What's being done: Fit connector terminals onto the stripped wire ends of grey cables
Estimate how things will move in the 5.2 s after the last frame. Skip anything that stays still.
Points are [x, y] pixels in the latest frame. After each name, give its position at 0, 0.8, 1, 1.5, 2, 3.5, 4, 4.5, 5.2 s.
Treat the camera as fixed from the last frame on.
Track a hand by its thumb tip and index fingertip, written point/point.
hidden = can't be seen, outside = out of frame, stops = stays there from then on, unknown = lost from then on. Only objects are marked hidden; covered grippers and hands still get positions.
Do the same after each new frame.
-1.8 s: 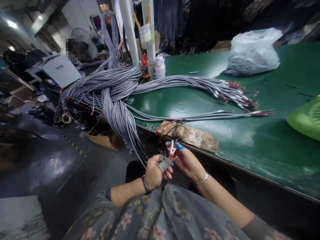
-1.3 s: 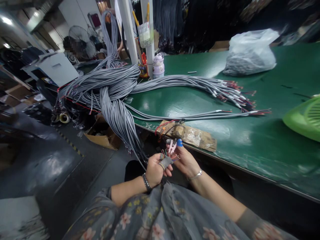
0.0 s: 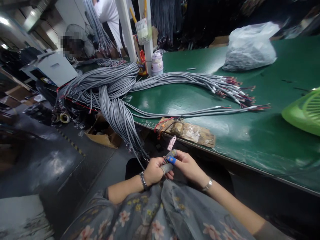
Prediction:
bunch of grey cables with stripped ends: [164, 164] [160, 160] [160, 159] [158, 158] [161, 154] [160, 156] [162, 159] stops
left hand: [177, 164]/[172, 171] [168, 157]/[166, 163] [167, 156]/[165, 161] [164, 155]/[163, 160] [169, 153]/[166, 157] [168, 154]/[167, 159] [169, 158]/[166, 163] [166, 158]/[165, 163] [164, 155]/[163, 160]
right hand: [168, 158]/[169, 160] [165, 154]/[168, 157] [165, 154]/[168, 158] [176, 145]/[175, 150] [175, 140]/[173, 148] [176, 141]/[169, 148] [166, 156]/[167, 157] [176, 149]/[174, 152] [166, 155]/[168, 159]

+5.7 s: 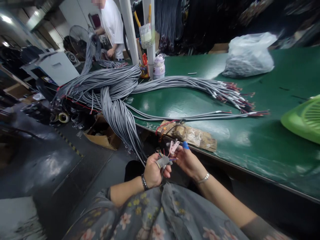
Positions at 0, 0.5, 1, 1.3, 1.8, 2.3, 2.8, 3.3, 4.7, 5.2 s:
bunch of grey cables with stripped ends: [162, 158] [164, 157] [162, 159] [163, 158] [164, 157] [164, 159] [162, 157] [162, 157] [164, 165] [161, 161]
left hand: [169, 155]/[165, 160] [172, 155]/[169, 160] [168, 157]/[168, 162] [169, 156]/[168, 160] [172, 154]/[169, 161] [173, 157]/[169, 162] [168, 155]/[167, 159] [170, 155]/[168, 159] [174, 164]/[170, 168] [168, 159]/[166, 164]

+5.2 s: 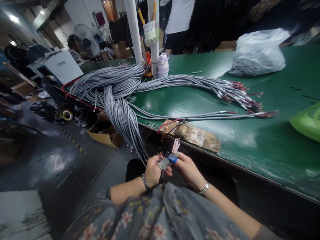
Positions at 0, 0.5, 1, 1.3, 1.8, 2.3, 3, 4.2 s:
right hand: [169, 157]/[172, 162] [178, 145]/[173, 150] [179, 140]/[169, 143] [179, 140]/[170, 143] [182, 139]/[171, 144] unknown

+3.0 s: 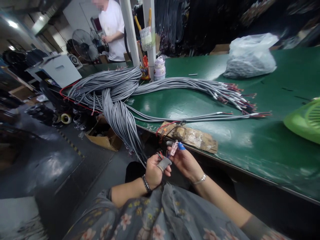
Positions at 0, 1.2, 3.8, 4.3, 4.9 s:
bunch of grey cables with white sleeves: [246, 116] [246, 116] [137, 153] [159, 161] [155, 165]
left hand: [169, 158]/[168, 162] [169, 161]/[167, 163] [146, 161]/[151, 175] [158, 176]/[160, 183] [151, 160]/[164, 156]
right hand: [178, 142]/[172, 145] [182, 144]/[174, 148] [187, 166]/[183, 161] [151, 161]/[153, 163] [158, 177]/[156, 178]

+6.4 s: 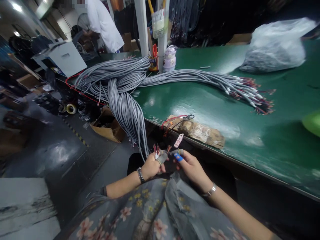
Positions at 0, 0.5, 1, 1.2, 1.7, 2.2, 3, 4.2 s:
left hand: [168, 151]/[169, 161] [178, 165]/[169, 165] [170, 153]/[166, 161] [169, 153]/[166, 161] [173, 156]/[168, 166] [173, 157]/[167, 167] [170, 154]/[165, 161] [168, 153]/[163, 159]
right hand: [172, 155]/[172, 158] [168, 156]/[170, 159] [171, 154]/[173, 158] [170, 155]/[173, 159] [169, 153]/[171, 157] [169, 152]/[171, 156] [171, 154]/[173, 158] [178, 150]/[175, 153]

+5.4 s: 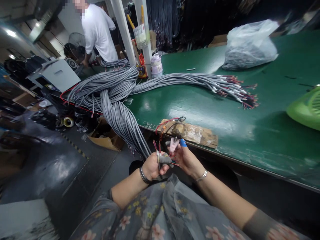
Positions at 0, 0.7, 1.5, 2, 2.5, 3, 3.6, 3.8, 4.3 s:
bunch of grey cables with white sleeves: [158, 155] [157, 157] [158, 158] [159, 158] [159, 162] [160, 162] [159, 156] [160, 155] [159, 158]
right hand: [180, 139]/[170, 145] [176, 139]/[169, 143] [176, 139]/[169, 144] [180, 139]/[171, 143] [170, 159]/[170, 160] [168, 160]/[169, 162] [177, 138]/[171, 144] [175, 138]/[170, 145] [177, 140]/[171, 144]

